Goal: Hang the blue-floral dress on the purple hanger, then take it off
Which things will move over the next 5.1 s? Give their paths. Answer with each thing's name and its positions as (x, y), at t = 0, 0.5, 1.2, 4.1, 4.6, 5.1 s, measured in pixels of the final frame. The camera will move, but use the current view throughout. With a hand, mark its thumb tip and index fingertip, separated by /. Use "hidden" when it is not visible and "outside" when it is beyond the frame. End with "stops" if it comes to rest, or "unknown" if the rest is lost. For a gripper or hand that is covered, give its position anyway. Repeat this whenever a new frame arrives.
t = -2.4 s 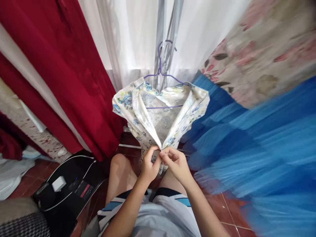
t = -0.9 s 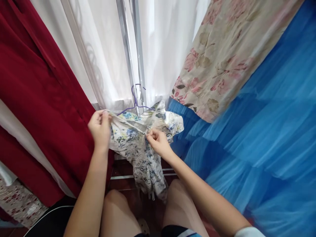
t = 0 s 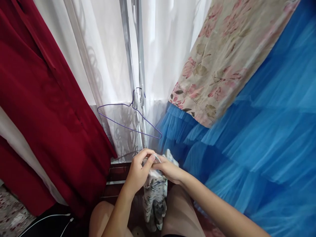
blue-floral white dress: (156, 188) (165, 177) (144, 160) (135, 153) (146, 158) (143, 163)
purple wire hanger: (131, 117) (131, 117) (131, 117) (147, 104) (146, 114) (146, 114)
left hand: (154, 156)/(157, 154) (147, 177)/(146, 173) (106, 160)/(109, 158) unknown
right hand: (148, 167)/(147, 164) (181, 146)/(180, 147) (156, 119)/(151, 117) (166, 131)/(169, 104) (172, 147)/(167, 129) (153, 175)/(155, 187)

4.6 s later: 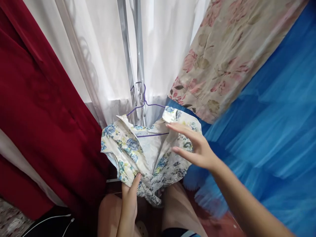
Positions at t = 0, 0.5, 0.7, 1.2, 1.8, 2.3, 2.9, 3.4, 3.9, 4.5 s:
blue-floral white dress: (148, 158) (145, 164) (146, 168) (155, 153) (148, 152) (154, 153) (161, 153) (175, 152) (178, 201) (169, 202)
left hand: (139, 174)/(128, 163) (139, 179)/(132, 170) (121, 182)/(112, 178) (154, 184)/(157, 188) (153, 179)/(155, 177) (144, 115)/(144, 118) (124, 141)/(126, 144) (172, 150)/(174, 154) (171, 195)/(171, 194) (149, 204)/(143, 212)
right hand: (177, 147)/(171, 128) (156, 176)/(159, 189) (159, 178)/(163, 192) (158, 172)/(159, 179) (154, 122)/(151, 125) (152, 128)/(154, 133) (172, 151)/(173, 156) (164, 181)/(158, 163) (175, 183)/(174, 181) (180, 184)/(175, 184)

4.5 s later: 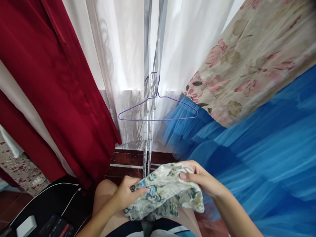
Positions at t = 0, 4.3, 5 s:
right hand: (180, 178)/(175, 178) (233, 221)/(211, 172) (168, 183)/(160, 182)

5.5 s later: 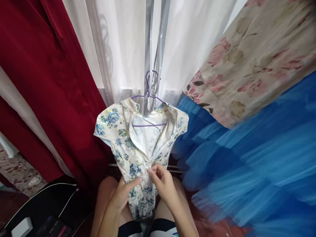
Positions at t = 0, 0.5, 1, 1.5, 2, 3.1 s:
blue-floral white dress: (141, 155) (148, 142) (146, 143) (146, 148) (148, 143) (159, 183)
left hand: (140, 178)/(137, 167) (146, 177)/(146, 176) (146, 179)/(150, 180) (145, 116)/(148, 113) (139, 108)/(141, 109) (173, 152)/(175, 148)
right hand: (149, 170)/(152, 176) (147, 175)/(149, 181) (151, 112)/(151, 113) (150, 119)/(151, 122) (148, 122)/(149, 124) (163, 160)/(158, 161)

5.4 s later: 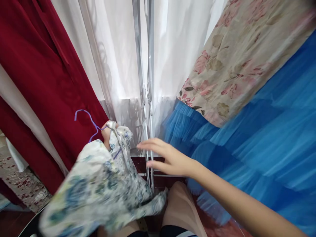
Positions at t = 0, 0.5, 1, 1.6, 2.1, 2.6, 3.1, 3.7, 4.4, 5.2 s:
blue-floral white dress: hidden (110, 181) (143, 155) (146, 151) (144, 153) (149, 153) (159, 146) (149, 147) (156, 147) (166, 150)
purple wire hanger: hidden (132, 132) (157, 101) (155, 114) stops
right hand: (147, 172)/(135, 149) (158, 155)/(162, 127) (176, 125)/(179, 103) (163, 155)/(163, 155) (148, 167)/(148, 173) (152, 173)/(155, 177) (155, 172)/(158, 182) (156, 118)/(155, 123) (156, 121)/(159, 127) (179, 157)/(179, 157)

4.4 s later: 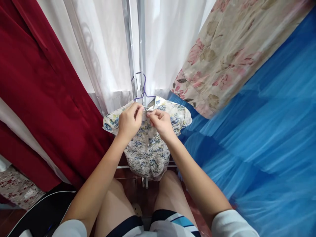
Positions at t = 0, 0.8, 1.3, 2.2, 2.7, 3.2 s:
blue-floral white dress: (147, 140) (158, 142) (163, 143) (150, 162) (142, 145) (138, 149)
left hand: (145, 108)/(145, 110) (137, 128)/(138, 129) (153, 137)/(161, 130) (113, 148)/(116, 146) (106, 128)/(112, 127) (104, 125)/(111, 123)
right hand: (147, 113)/(150, 119) (170, 148)/(170, 148) (154, 156)/(154, 154) (172, 140)/(169, 137) (167, 118)/(170, 103) (163, 122)/(163, 113)

